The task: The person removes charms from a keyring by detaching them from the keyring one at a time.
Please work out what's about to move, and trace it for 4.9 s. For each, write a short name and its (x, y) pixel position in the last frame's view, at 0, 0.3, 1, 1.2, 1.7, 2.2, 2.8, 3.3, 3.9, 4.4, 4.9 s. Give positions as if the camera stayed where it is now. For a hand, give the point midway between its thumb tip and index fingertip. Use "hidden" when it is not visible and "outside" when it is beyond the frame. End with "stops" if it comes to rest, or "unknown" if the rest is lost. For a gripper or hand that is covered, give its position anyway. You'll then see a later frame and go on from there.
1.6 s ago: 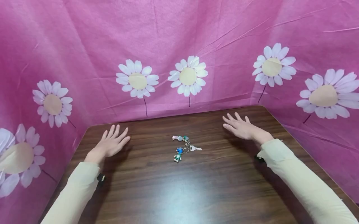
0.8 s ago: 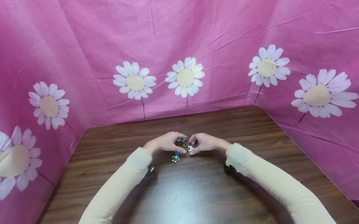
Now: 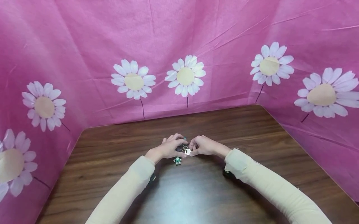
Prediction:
keyring with key and charms: (185, 148) (184, 148) (184, 147) (185, 147) (184, 156) (185, 164) (190, 162) (191, 165) stops
green figure charm: (178, 161) (178, 161) (177, 161) (177, 158) (172, 158) (172, 165) (182, 167) (182, 171) (180, 173) (179, 172) (182, 169)
left hand: (191, 151) (191, 151) (187, 151) (186, 149) (187, 150) (188, 159) (190, 156) (192, 165) (189, 161) (187, 160) (186, 164)
right hand: (194, 155) (194, 155) (194, 151) (193, 147) (192, 147) (195, 158) stops

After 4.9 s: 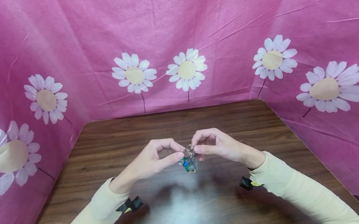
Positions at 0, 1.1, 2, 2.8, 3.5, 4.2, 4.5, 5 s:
green figure charm: (182, 162) (180, 165) (179, 160) (179, 165) (176, 162) (179, 166) (178, 167) (178, 173)
right hand: (197, 152) (196, 152) (195, 150) (195, 153) (193, 152) (192, 151) (193, 152) (190, 156)

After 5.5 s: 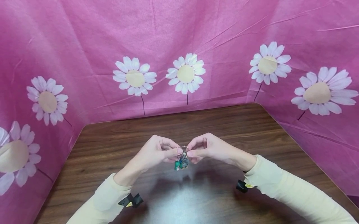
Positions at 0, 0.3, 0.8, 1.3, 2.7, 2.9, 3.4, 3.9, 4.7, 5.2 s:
keyring with key and charms: (184, 158) (186, 157) (187, 161) (189, 164) (186, 161) (186, 164) (184, 160) (187, 159) (186, 159) (189, 159)
green figure charm: (177, 165) (180, 167) (180, 169) (182, 171) (180, 168) (180, 167) (178, 163) (180, 166) (179, 163) (182, 165)

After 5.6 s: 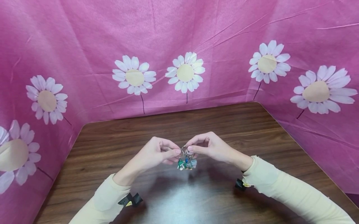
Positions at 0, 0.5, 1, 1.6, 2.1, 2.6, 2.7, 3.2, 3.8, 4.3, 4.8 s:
keyring with key and charms: (190, 159) (189, 162) (186, 160) (188, 163) (188, 163) (186, 162) (186, 161) (186, 162) (186, 166) stops
right hand: (191, 150) (190, 154) (189, 155) (190, 155) (191, 154) (190, 151) (190, 152) (189, 156) stops

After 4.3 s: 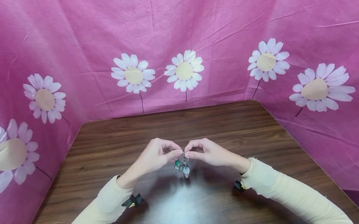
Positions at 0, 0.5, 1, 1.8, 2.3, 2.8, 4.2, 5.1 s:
keyring with key and charms: (185, 166) (186, 164) (185, 162) (186, 161) (184, 161) (187, 157) (195, 152) (194, 153)
green figure charm: (177, 164) (179, 163) (180, 162) (180, 160) (177, 160) (179, 158) (128, 145) (126, 144)
left hand: (185, 155) (187, 153) (186, 152) (186, 149) (185, 148) (181, 145) (122, 139) (112, 137)
right hand: (188, 157) (189, 156) (189, 156) (189, 154) (186, 153) (192, 149) (199, 141) (196, 142)

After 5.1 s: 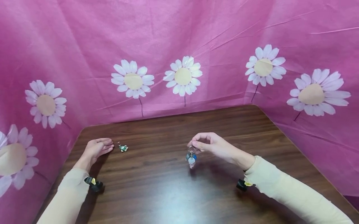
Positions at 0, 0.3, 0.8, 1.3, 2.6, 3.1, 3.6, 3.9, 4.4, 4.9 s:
keyring with key and charms: (192, 157) (190, 153) (185, 152) (184, 156) (185, 152) (188, 153) stops
left hand: (112, 142) (126, 133) (181, 147) (184, 147) (184, 144) (188, 153) (189, 153) (190, 155) (190, 154) (186, 151)
right hand: (194, 146) (193, 144) (188, 142) (187, 146) (188, 144) stops

